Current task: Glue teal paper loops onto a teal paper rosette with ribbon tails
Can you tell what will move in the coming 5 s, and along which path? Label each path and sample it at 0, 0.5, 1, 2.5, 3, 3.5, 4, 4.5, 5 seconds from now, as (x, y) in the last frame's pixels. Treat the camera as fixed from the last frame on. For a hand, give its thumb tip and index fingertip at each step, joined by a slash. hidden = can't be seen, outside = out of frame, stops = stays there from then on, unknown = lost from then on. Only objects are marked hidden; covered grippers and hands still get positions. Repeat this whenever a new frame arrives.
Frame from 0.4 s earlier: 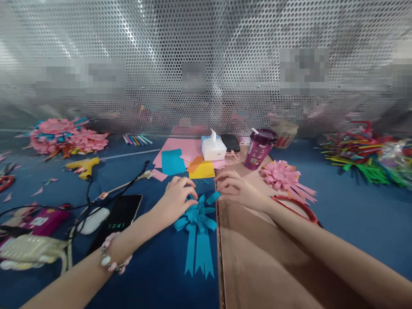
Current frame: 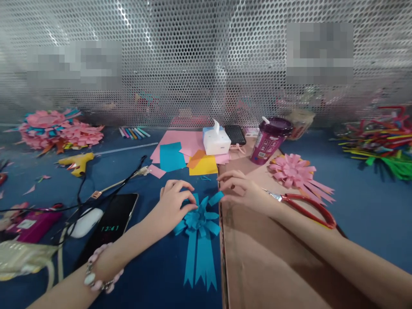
teal paper rosette: (201, 216) (200, 215) (202, 213) (202, 215) (202, 214) (201, 213) (201, 213) (201, 213) (188, 184)
left hand: (196, 204)/(194, 207) (192, 201)/(191, 204) (192, 201)/(191, 204) (195, 203)/(194, 205) (190, 207)/(191, 206) (198, 226)/(189, 212) (197, 223)/(190, 214) (197, 223)/(193, 213) (176, 180)/(183, 185)
right hand: (223, 200)/(221, 194) (224, 201)/(222, 194) (218, 205)/(216, 198) (216, 208)/(215, 202) (218, 204)/(214, 199) (217, 208)/(214, 202) (217, 208)/(214, 203) (217, 210)/(214, 202) (237, 178)/(229, 174)

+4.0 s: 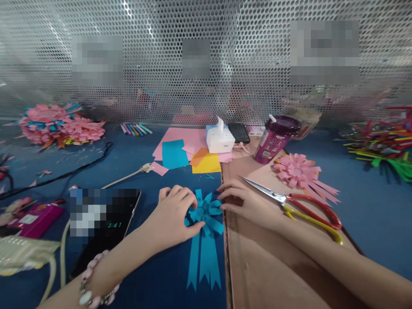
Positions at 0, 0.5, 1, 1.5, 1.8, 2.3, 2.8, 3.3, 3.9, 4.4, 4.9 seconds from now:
teal paper rosette: (204, 211) (205, 211) (193, 184) (205, 199) (209, 209) (209, 214) (211, 214) (214, 213) (215, 218) (215, 216) (215, 220)
left hand: (201, 221)/(194, 212) (201, 221)/(197, 211) (182, 178)/(188, 183) (196, 195)/(200, 196) (206, 210)/(209, 205) (208, 214)/(213, 206) (210, 214)/(211, 206) (209, 215)/(212, 203) (211, 220)/(214, 207) (208, 221)/(212, 205) (210, 223)/(215, 211)
right hand: (222, 207)/(218, 202) (222, 209)/(218, 201) (244, 178)/(235, 173) (226, 184)/(216, 186) (215, 204)/(214, 197) (213, 210)/(213, 204) (217, 208)/(212, 201) (217, 213)/(208, 208) (216, 218)/(211, 213) (217, 218)/(211, 213) (219, 221)/(215, 216)

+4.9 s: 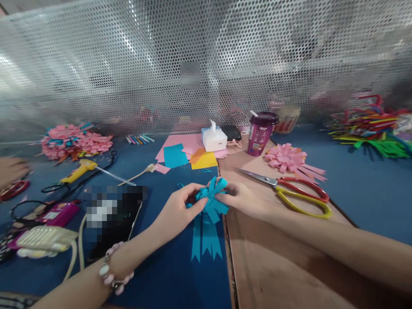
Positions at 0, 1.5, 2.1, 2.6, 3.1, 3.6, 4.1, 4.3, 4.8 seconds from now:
teal paper rosette: (211, 197) (212, 198) (212, 200) (212, 204) (203, 186) (203, 204) (202, 202) (200, 182) (202, 176)
left hand: (207, 198)/(211, 190) (207, 202)/(210, 197) (208, 196)/(209, 196) (206, 195)/(206, 197) (193, 182)/(191, 178) (204, 200)/(207, 201) (208, 207)/(206, 187) (181, 174)/(184, 164) (200, 187)/(197, 180)
right hand: (214, 195)/(211, 194) (211, 198)/(209, 195) (212, 201)/(211, 200) (211, 203)/(210, 200) (228, 181)/(221, 176) (216, 194)/(213, 193) (217, 200)/(218, 199) (229, 199)/(220, 204) (229, 189)/(220, 190)

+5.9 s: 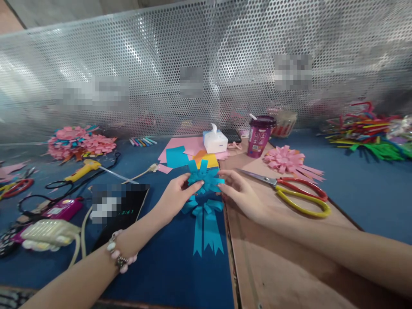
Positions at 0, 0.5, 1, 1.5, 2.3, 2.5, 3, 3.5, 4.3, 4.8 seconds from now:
teal paper rosette: (205, 179) (204, 180) (205, 181) (205, 182) (205, 182) (204, 184) (205, 188) (203, 183) (208, 193) (210, 194)
left hand: (203, 181)/(200, 185) (203, 182)/(200, 188) (204, 183)/(200, 190) (204, 185)/(203, 189) (205, 185)/(202, 187) (207, 187)/(205, 187) (208, 187)/(207, 186) (207, 186)/(207, 182) (211, 196)/(209, 184) (197, 176)/(209, 175)
right hand: (220, 185)/(216, 176) (220, 185)/(218, 180) (222, 186)/(219, 179) (223, 185)/(219, 180) (224, 189)/(220, 179) (222, 187)/(219, 178) (225, 189)/(220, 177) (223, 188)/(215, 181) (222, 199)/(219, 193) (226, 198)/(217, 192)

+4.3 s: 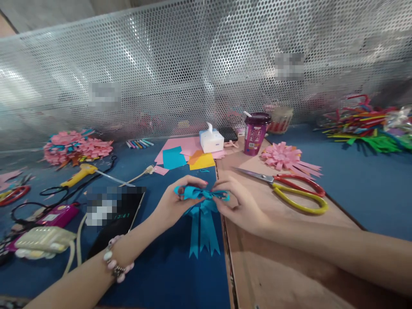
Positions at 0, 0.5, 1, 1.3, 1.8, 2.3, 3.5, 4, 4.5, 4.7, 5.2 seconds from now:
teal paper rosette: (202, 194) (204, 195) (202, 194) (201, 194) (202, 194) (204, 193) (198, 184) (210, 170) (202, 182) (202, 184) (201, 189)
left hand: (205, 196)/(204, 185) (190, 177)/(204, 176) (199, 186)/(198, 175) (201, 190)/(200, 179) (202, 190)/(201, 178) (202, 191)/(202, 180) (191, 176)/(193, 170) (189, 173)/(199, 181) (191, 182)/(191, 184) (191, 183)/(190, 187) (190, 185)/(189, 188)
right hand: (217, 199)/(213, 194) (220, 198)/(211, 193) (217, 183)/(211, 178) (203, 201)/(202, 186) (205, 198)/(207, 182) (206, 198)/(209, 182) (216, 189)/(209, 169) (214, 174)/(211, 174) (213, 177)/(210, 175) (214, 177)/(211, 175) (218, 184)/(214, 176)

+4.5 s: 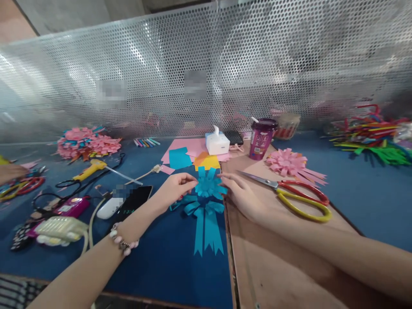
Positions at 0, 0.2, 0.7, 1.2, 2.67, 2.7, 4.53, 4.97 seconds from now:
teal paper rosette: (209, 184) (208, 186) (207, 190) (204, 191) (199, 195) (199, 195) (202, 197) (202, 197)
left hand: (198, 183)/(197, 185) (198, 184)/(196, 188) (196, 186)/(195, 188) (193, 199)/(183, 194) (195, 207)/(193, 190) (195, 210)/(194, 191) (188, 196)/(189, 195) (189, 196)/(191, 194)
right hand: (220, 179)/(217, 178) (221, 180)/(217, 177) (223, 187)/(220, 179) (216, 195)/(214, 192) (206, 202)/(205, 205) (205, 202)/(205, 205) (224, 198)/(229, 202) (223, 198)/(227, 202)

